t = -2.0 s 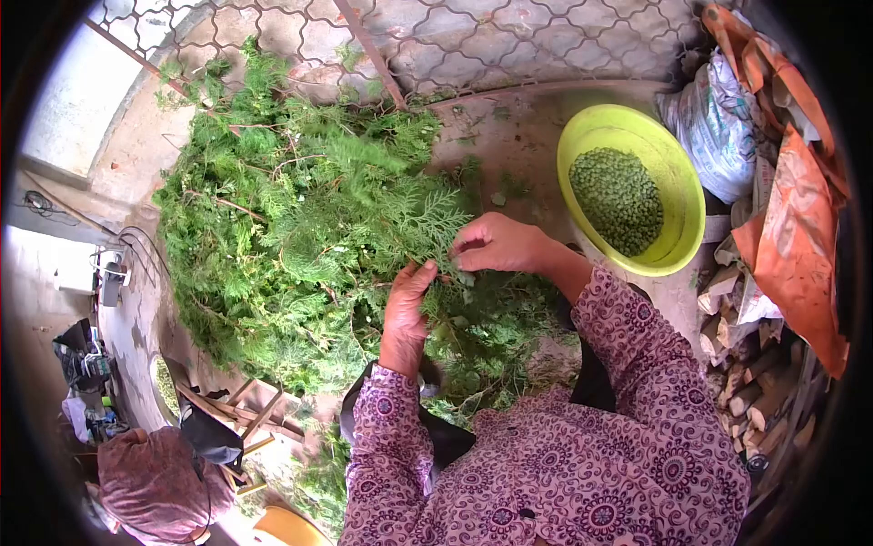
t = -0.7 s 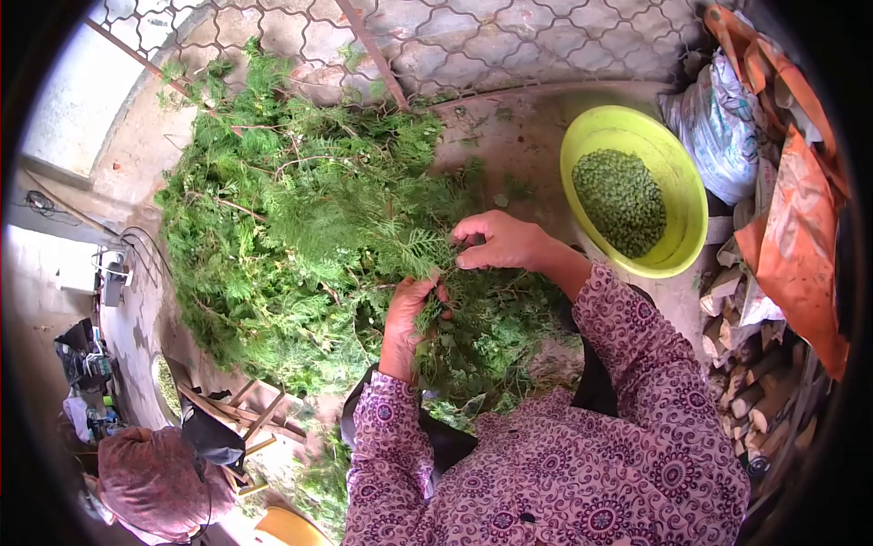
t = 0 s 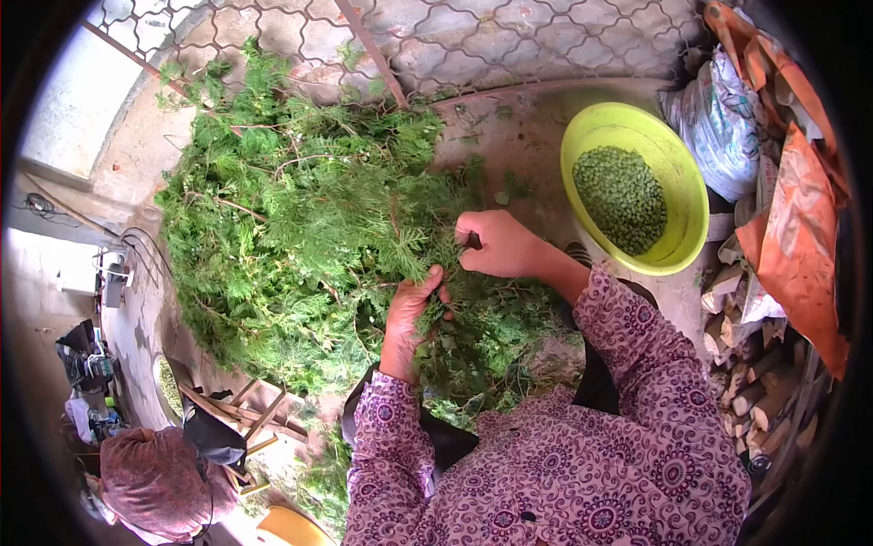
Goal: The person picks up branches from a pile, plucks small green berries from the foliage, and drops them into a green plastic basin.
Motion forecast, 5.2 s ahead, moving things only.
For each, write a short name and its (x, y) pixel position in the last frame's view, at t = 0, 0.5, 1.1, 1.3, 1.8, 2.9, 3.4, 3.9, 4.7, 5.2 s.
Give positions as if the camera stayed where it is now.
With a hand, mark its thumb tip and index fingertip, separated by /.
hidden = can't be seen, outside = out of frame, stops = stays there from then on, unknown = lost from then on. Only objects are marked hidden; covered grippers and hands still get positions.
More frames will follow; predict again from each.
large green cypress branch: (390, 243) (380, 255) (389, 251) (388, 252) (382, 252) (404, 243) (395, 253) (375, 257) (374, 260) (364, 257)
handful of small green berries: (471, 240) (482, 248) (507, 203) (514, 188) (532, 154) hidden hidden hidden hidden (609, 145)
left hand: (436, 267)/(440, 272) (407, 262)/(418, 268) (416, 262)/(426, 270) (414, 263)/(425, 271) (407, 263)/(413, 273) (422, 255)/(432, 267) (408, 266)/(421, 273) (388, 254)/(394, 267) (361, 262)/(375, 275) (384, 253)/(408, 240)
right hand: (465, 261)/(464, 250) (473, 237)/(471, 242) (447, 252)/(453, 258) (447, 244)/(452, 253) (524, 160)/(531, 149) (478, 298)/(467, 277) (489, 270)/(483, 279) (464, 293)/(469, 269) (549, 216)/(546, 216) (603, 143)/(600, 136)

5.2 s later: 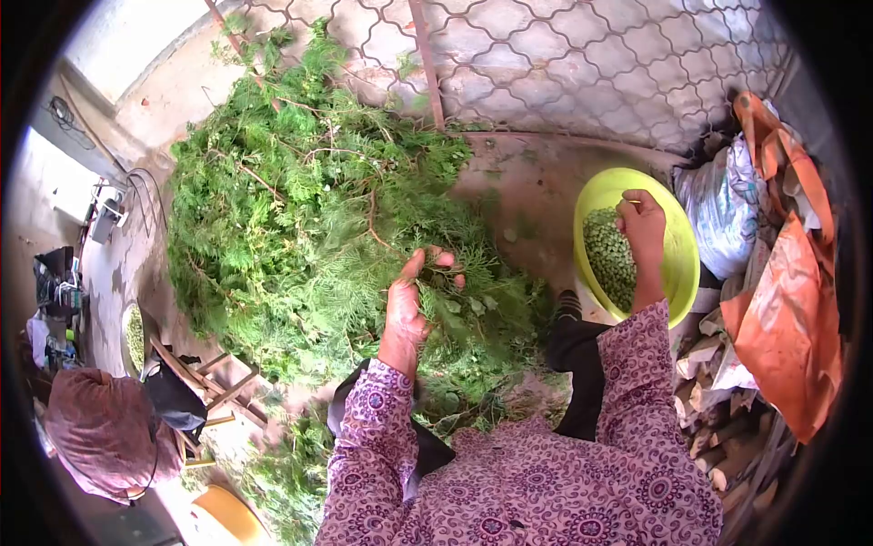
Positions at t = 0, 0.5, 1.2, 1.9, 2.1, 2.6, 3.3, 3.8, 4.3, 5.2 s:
large green cypress branch: (394, 253) (387, 250) (401, 253) (390, 257) (380, 255) (383, 259) (373, 279) stops
left hand: (416, 253)/(438, 248) (422, 255)/(439, 245) (443, 261)/(458, 253) (426, 261)/(435, 257) (415, 252)/(427, 248) (418, 253)/(433, 249) (419, 272)/(426, 274) (423, 276)/(430, 276) (408, 272)/(420, 277) (433, 271)/(444, 273)
right hand: (623, 202)/(622, 196) (646, 198)/(651, 192) (466, 288)/(469, 271) (607, 200)/(603, 193) (622, 206)/(628, 196) (480, 287)/(491, 268) (541, 237)/(536, 243) (476, 286)/(482, 272) (494, 294)/(492, 297) (459, 304)/(466, 295)

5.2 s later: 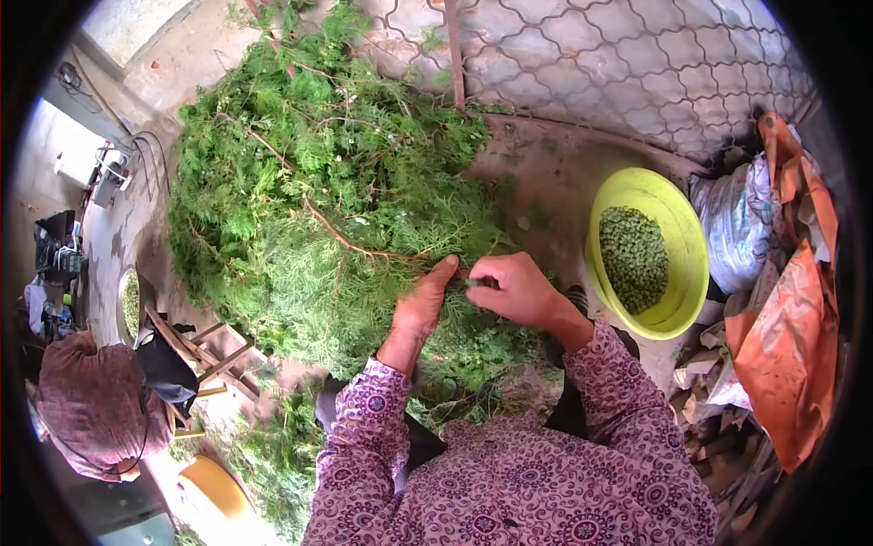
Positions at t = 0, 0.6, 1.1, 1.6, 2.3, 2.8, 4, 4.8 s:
large green cypress branch: (382, 254) (380, 254) (396, 252) (378, 255) (390, 236) (377, 220) (411, 213) (434, 227)
left hand: (449, 255)/(459, 258) (434, 245)/(448, 249) (451, 250)/(459, 253) (433, 247)/(444, 253) (458, 256)/(464, 267) (459, 270)/(447, 249) (460, 265)/(450, 275) (494, 319)/(490, 300)
right hand: (475, 294)/(483, 285) (650, 221)/(661, 204) (483, 303)/(492, 286) (524, 269)/(517, 263) (483, 283)/(490, 280) (483, 303)/(468, 294) (504, 296)/(497, 275) (520, 309)/(517, 286)

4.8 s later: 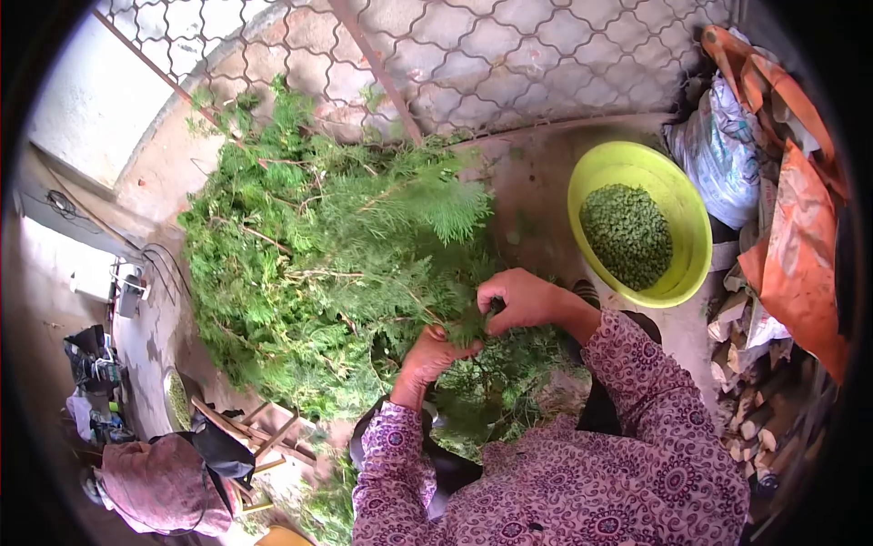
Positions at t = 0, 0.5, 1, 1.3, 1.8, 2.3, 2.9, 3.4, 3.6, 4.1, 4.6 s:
large green cypress branch: (402, 280) (439, 324) (488, 347) (492, 376) (500, 374) (491, 383) (491, 375) (502, 368) (486, 375) stops
left hand: (478, 344)/(471, 328) (529, 374)/(520, 363) (548, 393)/(541, 390) (543, 394)/(533, 396) (543, 390)/(531, 394) (537, 397)/(526, 400) (543, 392)/(533, 395) (548, 386)/(542, 393) (527, 390)/(522, 397) (538, 378)/(533, 385) (532, 383)/(527, 391)
right hand: (494, 330)/(489, 310) (549, 353)/(546, 347) (610, 273)/(598, 274) (592, 313)/(572, 297) (597, 294)/(565, 299) (580, 340)/(554, 311) (581, 351)/(565, 352) (567, 329)/(571, 320) (585, 317)/(584, 312) (566, 357)/(556, 359) (593, 285)/(594, 276)

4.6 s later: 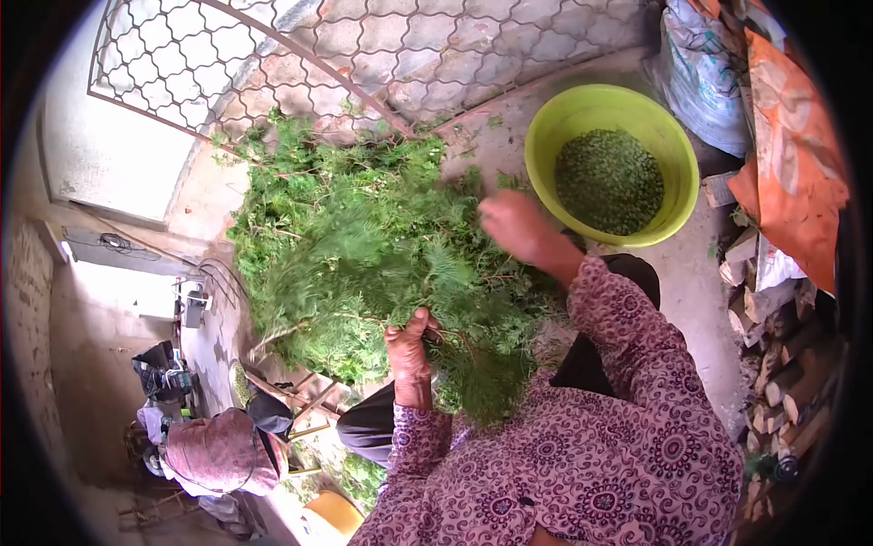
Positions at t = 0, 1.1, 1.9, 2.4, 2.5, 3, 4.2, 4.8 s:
large green cypress branch: (382, 303) (368, 314) (362, 313) (340, 322) (343, 321) (363, 315) (406, 292) (483, 248)
left hand: (425, 309)/(426, 317) (390, 304)/(399, 300) (386, 303)/(396, 305) (351, 316)/(361, 315) (355, 313)/(365, 313) (381, 299)/(393, 305) (442, 303)/(445, 312) (506, 290)/(494, 287)
right hand: (489, 224)/(488, 216) (450, 276)/(453, 276) (445, 316)/(455, 311) (459, 283)/(454, 287) (448, 298)/(448, 301) (449, 329)/(450, 319) (536, 180)/(537, 156) (471, 186)/(480, 182)

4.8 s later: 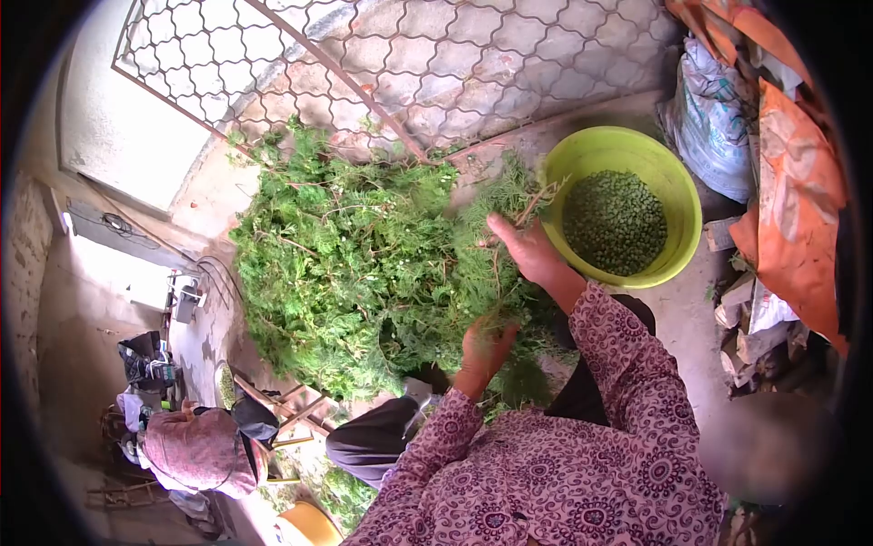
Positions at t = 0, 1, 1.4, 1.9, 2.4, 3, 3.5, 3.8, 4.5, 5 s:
large green cypress branch: (494, 280) (501, 279) (423, 254) (312, 508) hidden hidden hidden hidden hidden hidden
small green cypress sprig: hidden hidden hidden hidden (475, 333) (490, 324) (463, 326) (428, 328) (396, 304) (380, 309)
left hand: (511, 323)/(499, 318) (497, 329)/(490, 303) (361, 329)/(361, 316) (308, 532)/(303, 536) (314, 491)/(302, 491) (381, 339)/(370, 324) (414, 346)/(410, 328) (433, 342)/(432, 321) (426, 317)/(421, 314) (378, 292)/(389, 293)
right hand: (491, 220)/(496, 216) (510, 214)/(483, 221) (523, 207)/(505, 225) (528, 215)/(516, 233) (524, 279)/(519, 292) (527, 354)/(537, 347) (492, 341)/(498, 343) (459, 328)/(464, 326) (401, 290)/(409, 292) (402, 312)/(407, 306)

